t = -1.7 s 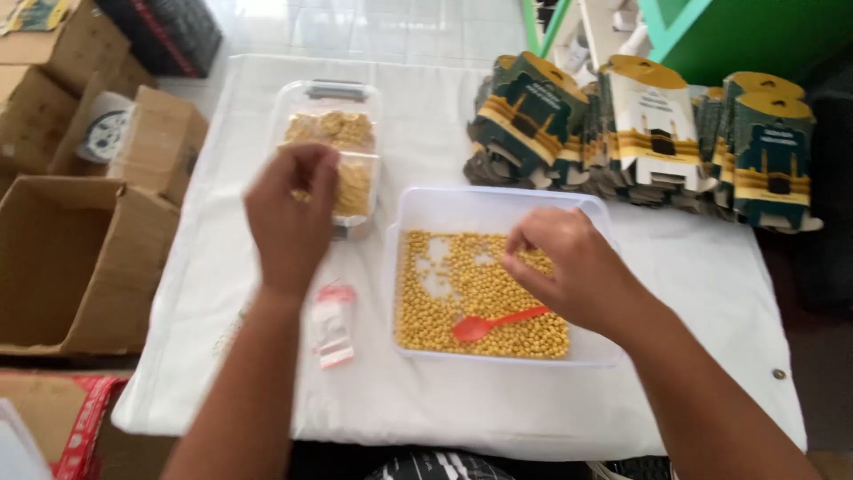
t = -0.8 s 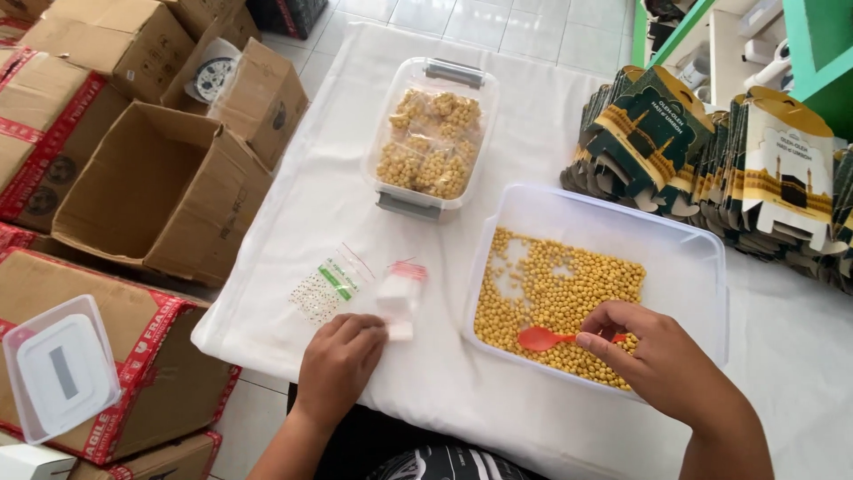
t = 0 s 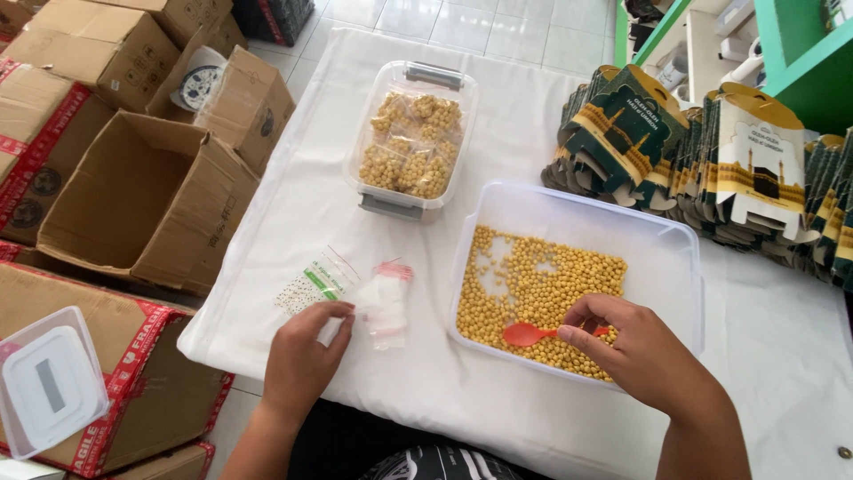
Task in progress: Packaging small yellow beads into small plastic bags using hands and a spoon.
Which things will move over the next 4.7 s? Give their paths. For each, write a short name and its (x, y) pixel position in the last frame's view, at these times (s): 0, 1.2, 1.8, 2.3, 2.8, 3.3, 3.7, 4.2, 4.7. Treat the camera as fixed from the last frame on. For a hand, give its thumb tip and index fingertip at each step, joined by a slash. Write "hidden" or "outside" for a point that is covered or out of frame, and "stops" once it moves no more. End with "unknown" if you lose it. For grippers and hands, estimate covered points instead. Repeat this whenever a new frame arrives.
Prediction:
small clear zip bag: (363, 307) (569, 272) (570, 267) (567, 272) (565, 267) (564, 260) (558, 262) (553, 276) (553, 277)
left hand: (349, 321)/(351, 314) (570, 276)/(564, 266) (567, 273)/(570, 271) (565, 280)/(559, 280) (557, 286)/(549, 285) (563, 275)/(552, 278) (559, 286)/(552, 284) (560, 298)/(579, 260) (562, 301)/(581, 260)
right hand: (561, 328)/(566, 343) (572, 273)/(567, 280) (561, 275)/(560, 289) (562, 275)/(567, 295) (564, 274)/(571, 296) (576, 271)/(567, 279) (575, 278)/(559, 274) (573, 282)/(564, 284) (574, 279)/(564, 281)

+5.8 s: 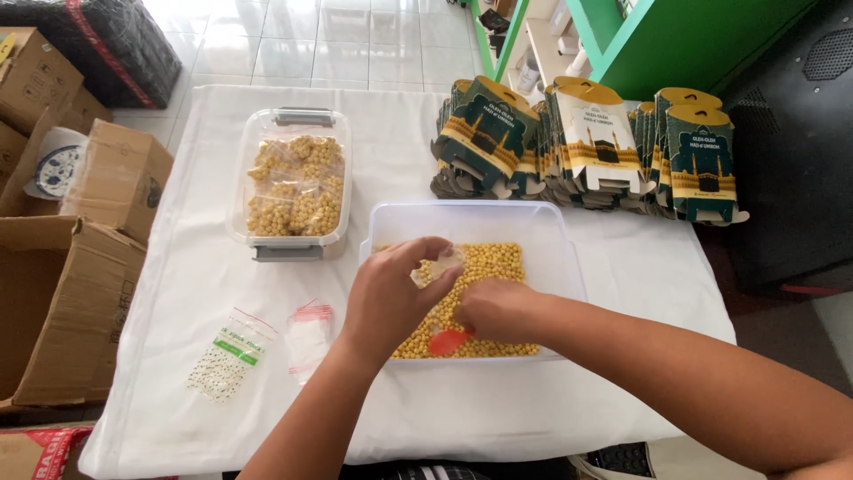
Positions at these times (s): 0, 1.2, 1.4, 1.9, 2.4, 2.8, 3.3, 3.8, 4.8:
red plastic spoon: (458, 336) (487, 334) (480, 329) (508, 249) (476, 288) (444, 327) (517, 255) (496, 238) (503, 281)
left hand: (457, 269)/(450, 246) (452, 279)/(449, 249) (452, 281)/(447, 253) (457, 290)/(449, 258) (454, 283)/(445, 253) (454, 275)/(444, 252) (454, 286)/(446, 257) stops
right hand: (481, 333)/(478, 333) (503, 317)/(502, 324) (500, 314)/(492, 323) (525, 237)/(523, 245) (496, 271)/(495, 279) (457, 318)/(459, 323) (532, 243)/(529, 253) (519, 229)/(521, 237) (510, 272)/(511, 279)

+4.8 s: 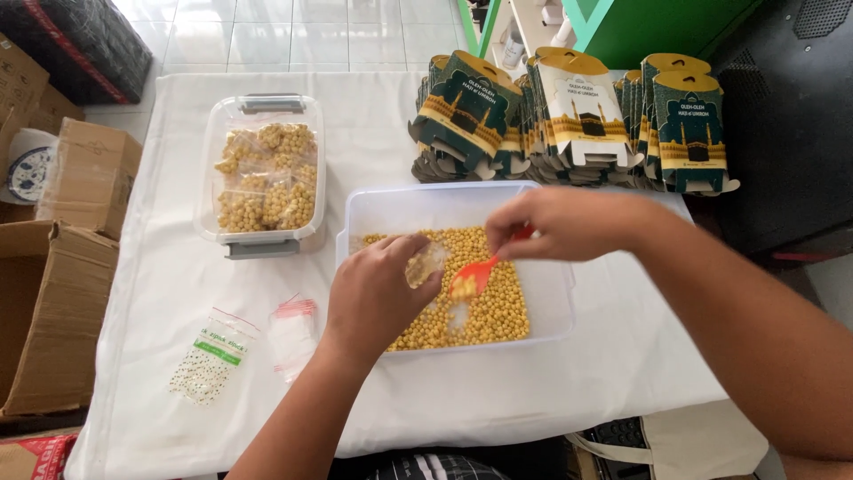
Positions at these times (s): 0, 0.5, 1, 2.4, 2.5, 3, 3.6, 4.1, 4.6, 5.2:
red plastic spoon: (488, 265) (469, 227) (460, 264) (479, 289) (490, 268) (467, 234) (453, 310) stops
small clear zip bag: (425, 264) (426, 262) (421, 257) (426, 261) (427, 263) (429, 266) (429, 248) (434, 238) (438, 246) (440, 256)
left hand: (434, 273)/(425, 241) (438, 273)/(424, 240) (436, 263)/(422, 239) (440, 270)/(425, 241) (438, 275)/(426, 242) (436, 277)/(426, 247) (443, 254)/(418, 243) (414, 231)/(415, 228) (421, 232)/(421, 233) (428, 240)/(425, 245)
right hand: (495, 256)/(497, 262) (484, 210)/(494, 217) (483, 247)/(482, 251) (497, 282)/(499, 282) (503, 260)/(511, 265) (487, 215)/(498, 221) (414, 300)/(438, 255) (441, 245)/(441, 222) (451, 228)/(450, 229) (450, 237)/(452, 241)

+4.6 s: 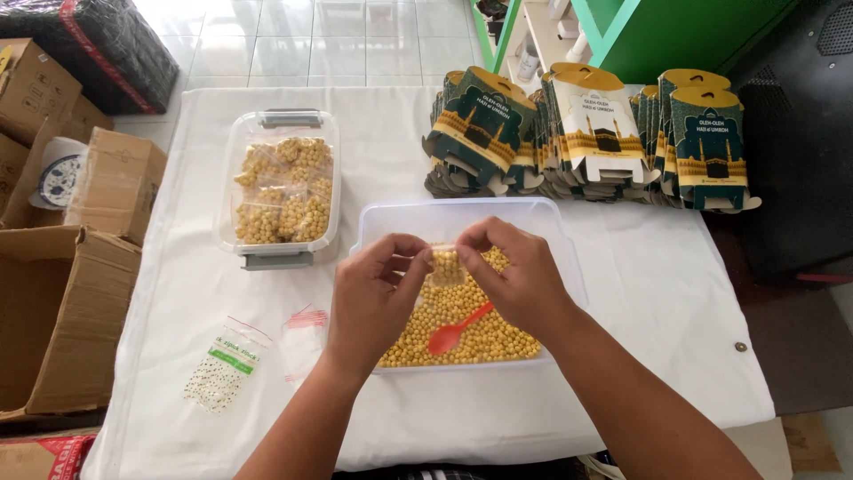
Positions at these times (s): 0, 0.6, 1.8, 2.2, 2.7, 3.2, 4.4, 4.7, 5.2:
small clear zip bag: (445, 265) (447, 276) (385, 238) (300, 166) stops
small clear zip bag: hidden hidden hidden hidden (308, 372) (293, 337) (449, 263) stops
left hand: (428, 253)/(428, 253) (435, 261)/(432, 266) (365, 209)/(371, 212) (289, 173)/(264, 140) (305, 405)/(304, 398) (290, 329)/(291, 324) (456, 271)/(456, 267) (451, 263)/(450, 264) (449, 263)/(450, 265)
right hand: (458, 249)/(457, 249) (457, 258)/(459, 262) (453, 252)/(467, 241) (451, 258)/(466, 248) (449, 272)/(464, 270) (444, 264)/(459, 262) (447, 269)/(455, 280) (450, 272)/(454, 279) (450, 272)/(448, 276)

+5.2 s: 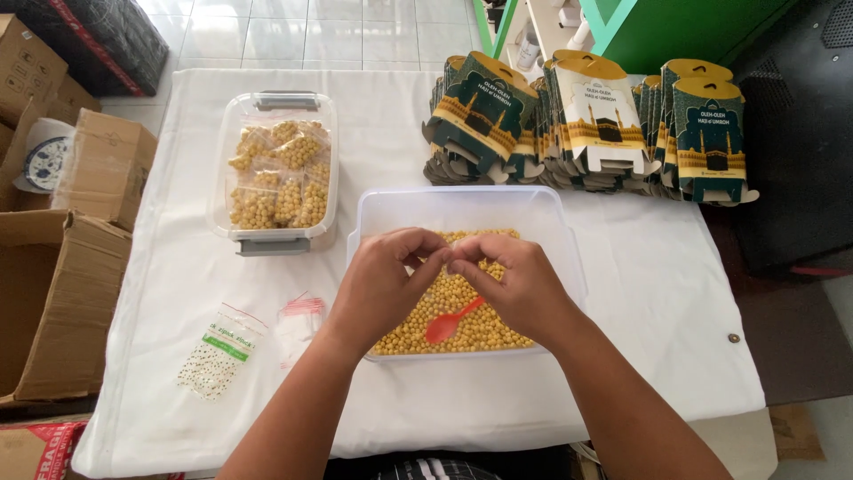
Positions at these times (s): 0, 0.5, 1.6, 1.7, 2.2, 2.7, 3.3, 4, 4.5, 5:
small clear zip bag: (449, 252) (451, 248) (458, 257) (454, 253) (450, 252) (450, 261) (451, 259) (456, 275) (455, 277) (436, 256)
left hand: (450, 253)/(451, 255) (449, 253)/(449, 251) (452, 265)/(456, 270) (447, 263)/(452, 267) (446, 261)/(448, 267) (445, 275)/(435, 276) (454, 289)/(445, 287) (463, 280)/(468, 253) (465, 282)/(475, 251) (456, 272)/(446, 240)
right hand: (451, 262)/(449, 266) (451, 258)/(456, 264) (441, 270)/(454, 270) (443, 265)/(450, 265) (444, 264)/(452, 269) (451, 262)/(464, 281) (457, 258)/(461, 261) (450, 259)/(476, 288) (458, 257)/(483, 291) (472, 261)/(484, 283)

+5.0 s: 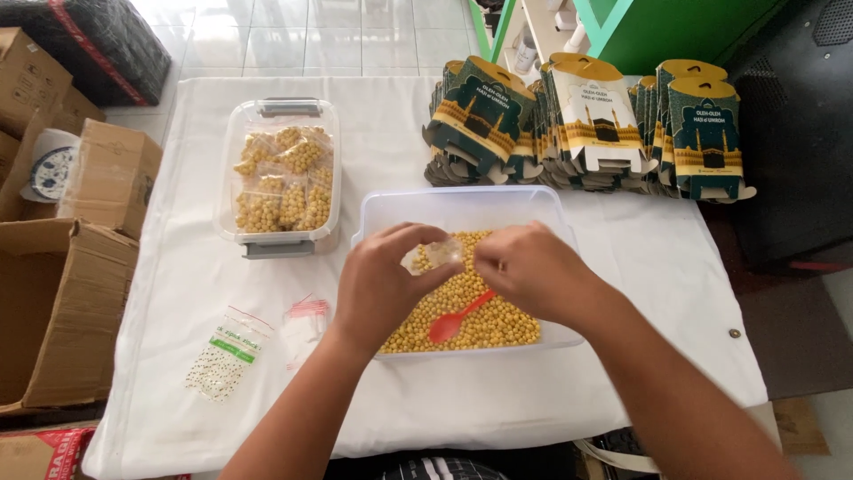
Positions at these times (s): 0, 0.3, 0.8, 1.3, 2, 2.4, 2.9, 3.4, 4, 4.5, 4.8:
red plastic spoon: (462, 315) (460, 320) (450, 326) (419, 328) (519, 246) (513, 239) (462, 317) (504, 281) (482, 245) (434, 300) (456, 327)
small clear zip bag: (437, 255) (438, 251) (432, 248) (421, 244) (443, 266) (440, 268) (435, 257) (439, 266) (437, 270) (431, 256) (432, 258)
left hand: (457, 270)/(447, 238) (457, 267)/(444, 241) (454, 258)/(436, 239) (444, 251)/(430, 226) (453, 277)/(447, 250) (450, 280)/(444, 254) (451, 267)/(437, 240) (448, 279)/(441, 251) (451, 282)/(439, 252) (448, 267)/(430, 243) (446, 267)/(431, 244)
right hand: (473, 259)/(485, 280) (481, 312)/(487, 304) (470, 325)/(477, 324) (427, 327)/(425, 327) (528, 241)/(534, 253) (526, 230)/(529, 241) (481, 308)/(479, 314) (520, 275)/(521, 280) (506, 236)/(516, 251) (456, 285)/(459, 291) (471, 318)/(471, 323)

